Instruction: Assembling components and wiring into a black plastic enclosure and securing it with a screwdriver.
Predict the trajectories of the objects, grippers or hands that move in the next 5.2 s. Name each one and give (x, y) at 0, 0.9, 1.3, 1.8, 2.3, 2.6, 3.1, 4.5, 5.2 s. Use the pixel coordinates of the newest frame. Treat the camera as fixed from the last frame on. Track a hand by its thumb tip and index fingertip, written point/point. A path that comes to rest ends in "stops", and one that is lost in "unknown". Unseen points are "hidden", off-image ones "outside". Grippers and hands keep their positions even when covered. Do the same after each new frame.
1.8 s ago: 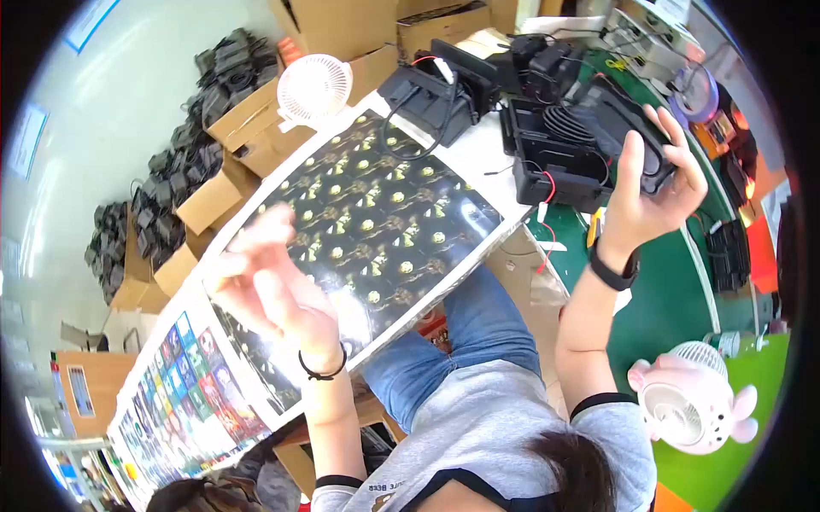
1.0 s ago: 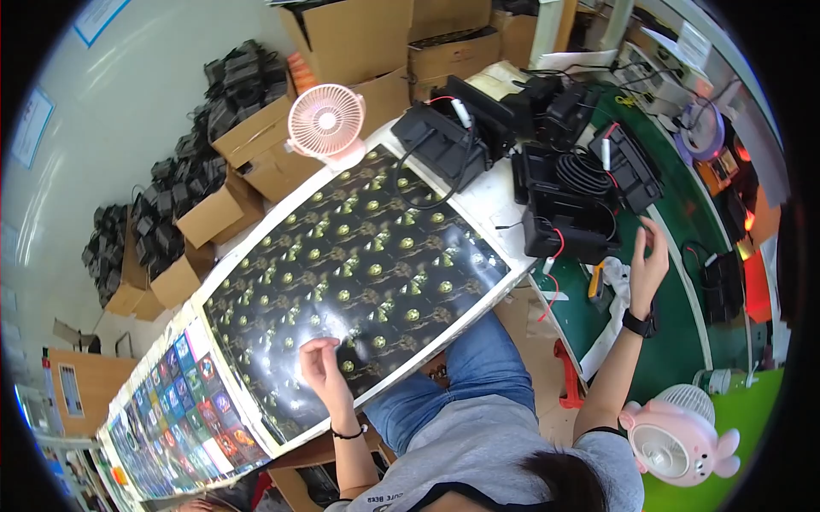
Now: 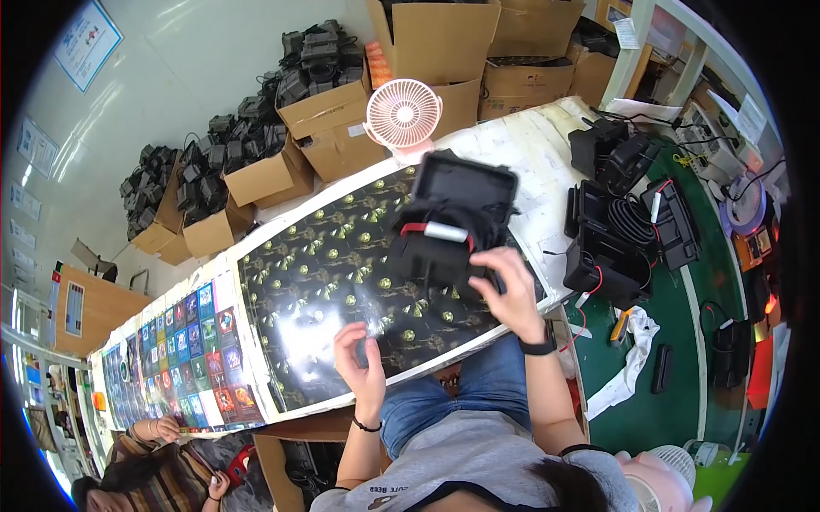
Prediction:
black plastic enclosure with hinged lid: (451, 224) (389, 312) (395, 299) (400, 288) (404, 288) (406, 284) (419, 259) (415, 256) (410, 263)
yellow-handled screwdriver: (624, 317) (624, 317) (624, 317) (680, 303) (469, 231) (459, 236) (504, 211) (491, 213) (484, 218)
coiled black cable: (442, 220) (399, 334) (392, 321) (317, 298) (319, 327) stops
left hand: (372, 337)/(365, 332) (384, 365)/(369, 334) (375, 345)/(359, 319) (300, 331)/(292, 314) (326, 375)/(317, 360) (286, 389)/(273, 375) (417, 353)/(409, 331) (386, 309)/(395, 288) (436, 333)/(424, 303)
right hand: (475, 280)/(476, 258) (475, 328)/(476, 315) (638, 301)/(648, 292) (675, 308)/(688, 298) (473, 251)/(468, 230) (447, 254)/(455, 249) (472, 243)/(492, 229) (460, 252)/(479, 240) (458, 256)/(474, 247)

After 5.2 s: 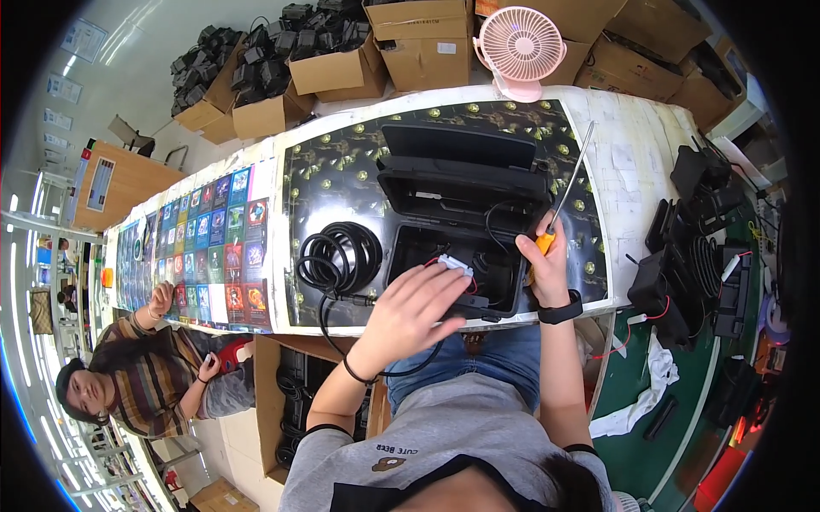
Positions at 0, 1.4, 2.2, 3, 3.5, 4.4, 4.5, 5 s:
black plastic enclosure with hinged lid: (461, 224) (462, 240) (460, 216) (448, 248) (449, 229) (446, 243) (446, 247) (435, 259)
yellow-handled screwdriver: (560, 205) (564, 224) (560, 168) (562, 193) (531, 164) (546, 184) (548, 196) (545, 215)
left hand: (464, 317)/(463, 281) (474, 324)/(498, 297) (411, 298)/(417, 273) (400, 311)/(391, 317) (393, 275)/(391, 281) (399, 295)/(390, 305) (399, 295)/(390, 305) (396, 295)/(369, 297)
right hand: (517, 237)/(538, 233) (535, 254)/(546, 206) (545, 169)/(544, 142) (521, 246)/(528, 222) (519, 161)/(507, 154) (525, 213)/(515, 190) (519, 229)/(515, 206) (500, 260)/(506, 245)

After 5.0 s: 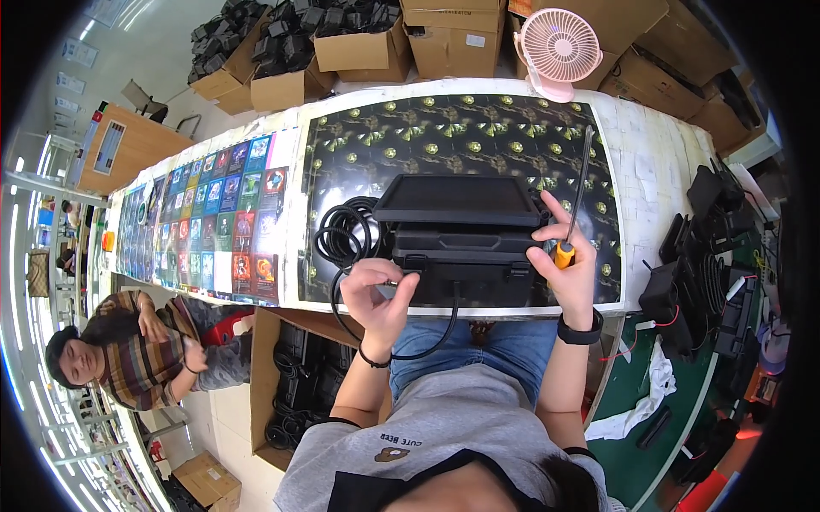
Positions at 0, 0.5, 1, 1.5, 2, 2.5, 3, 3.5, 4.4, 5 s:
black plastic enclosure with hinged lid: (461, 243) (467, 241) (468, 241) (464, 218) (450, 187) (447, 172) (442, 170) (439, 169) (446, 175) (479, 240)
yellow-handled screwdriver: (575, 211) (591, 212) (558, 195) (491, 227) (535, 226) (491, 242) (493, 260) (471, 254) (567, 267) (567, 201)
left hand: (420, 275)/(394, 274) (458, 284)/(424, 233) (460, 294)/(429, 234) (447, 253)/(426, 212) (446, 223)/(417, 194) (440, 216)/(414, 177) (433, 214)/(394, 171) (429, 211)/(394, 173) (421, 196)/(415, 152) (449, 258)/(455, 216)
right hand: (526, 251)/(534, 236) (543, 231)/(554, 223) (525, 237)/(537, 205) (502, 246)/(522, 199) (533, 262)/(556, 230) (521, 301)/(511, 254) (505, 290)/(495, 252) (492, 307)/(487, 263) (538, 292)/(544, 271) (526, 221)/(540, 219)

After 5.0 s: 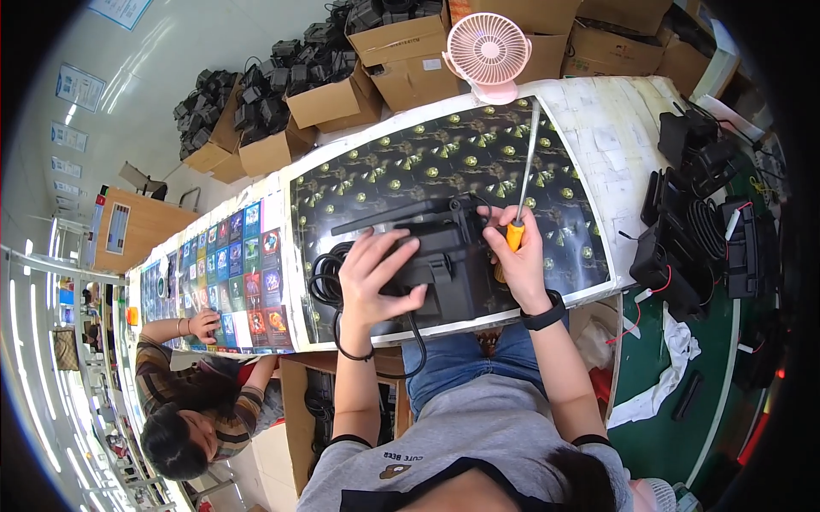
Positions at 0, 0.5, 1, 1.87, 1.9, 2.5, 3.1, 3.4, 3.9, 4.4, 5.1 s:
black plastic enclosure with hinged lid: (429, 259) (439, 281) (416, 286) (290, 269) (292, 269) (281, 278) (225, 267) (230, 259) stops
black plastic enclosure with hinged lid: (692, 141) (692, 141) (692, 141) (696, 142) (696, 143) (586, 130) (425, 252) (429, 253) (451, 253) (463, 252) (462, 257)
yellow-handled screwdriver: (523, 198) (524, 205) (481, 202) (667, 126) (669, 111) (638, 82) (495, 215) (520, 207) (535, 219) (549, 237) (563, 242)
coiled black cable: hidden hidden hidden hidden hidden hidden (416, 250) (423, 245) (454, 277) (469, 286) (340, 236)
left hand: (422, 280)/(415, 242) (430, 310)/(417, 276) (430, 320)/(429, 306) (277, 265)/(257, 251) (279, 266)/(260, 252) (354, 276)/(347, 255) (266, 253)/(265, 224) (302, 239)/(297, 226) (420, 324)/(430, 323) (448, 303)/(439, 263) (365, 300)/(349, 280)
right hand: (487, 229)/(501, 222) (472, 243)/(502, 234) (444, 232)/(469, 226) (667, 139)/(667, 130) (665, 136)/(666, 126) (606, 120)/(635, 125) (486, 283)/(508, 255) (488, 245)/(511, 237) (514, 271)/(517, 221) (525, 288)/(532, 220) (522, 296)/(538, 239)

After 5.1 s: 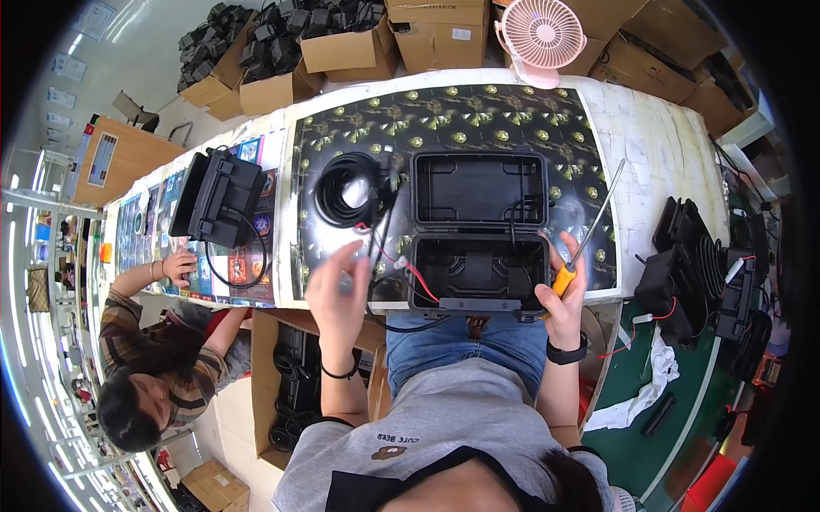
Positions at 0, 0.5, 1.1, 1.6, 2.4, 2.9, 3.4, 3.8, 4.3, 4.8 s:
yellow-handled screwdriver: (584, 241) (586, 245) (579, 246) (586, 231) (590, 205) (600, 206) (608, 213) (599, 211) (596, 227) (543, 246)
left hand: (368, 262)/(354, 238) (423, 278)/(409, 238) (466, 299)/(482, 265) (476, 321)/(444, 296) (456, 326)/(423, 286) (452, 305)/(423, 283) (459, 281)/(405, 251) (444, 274)/(412, 266) (455, 281)/(429, 247) (459, 285)/(433, 269)
right hand: (534, 286)/(559, 231) (534, 292)/(556, 244) (533, 285)/(553, 241) (545, 251)/(557, 227) (545, 240)/(567, 189) (547, 250)/(571, 196) (551, 245)/(568, 241) (543, 245)/(565, 244) (545, 252)/(560, 253) (525, 277)/(542, 259)

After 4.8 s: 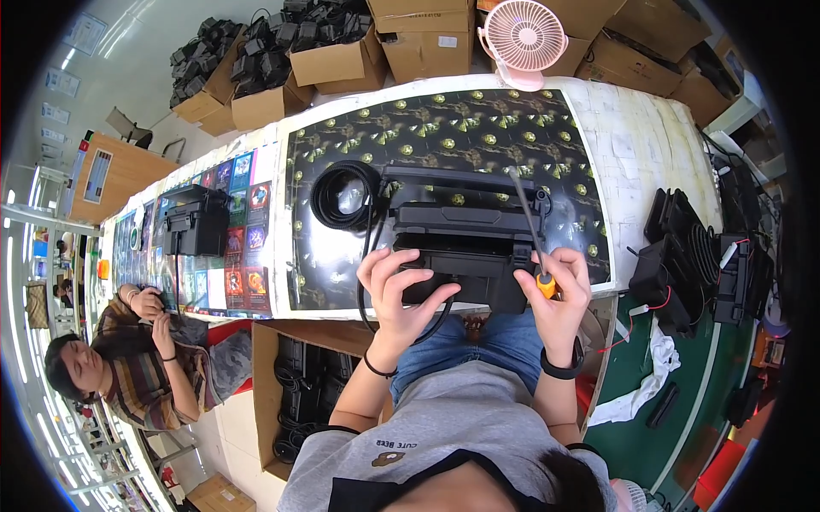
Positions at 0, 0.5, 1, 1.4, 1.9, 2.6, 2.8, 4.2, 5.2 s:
black plastic enclosure with hinged lid: (464, 243) (475, 229) (466, 241) (464, 247) (464, 249) (462, 235) (462, 233) (434, 178) (431, 177)
yellow-handled screwdriver: (534, 243) (555, 228) (551, 259) (567, 226) (531, 231) (551, 194) (550, 193) (496, 242) (487, 245)
left hand: (453, 287)/(427, 272) (451, 262)/(439, 214) (439, 266)/(405, 224) (439, 274)/(405, 240) (439, 275)/(405, 252) (433, 262)/(408, 234) (429, 258)/(408, 215) (430, 227)/(414, 194) (432, 234)/(416, 207)
right hand: (518, 276)/(534, 256) (518, 261)/(529, 244) (510, 273)/(525, 245) (512, 268)/(529, 263) (499, 269)/(522, 244) (512, 236)/(526, 217) (513, 235)/(524, 217) (513, 278)/(513, 239) (520, 290)/(505, 247)

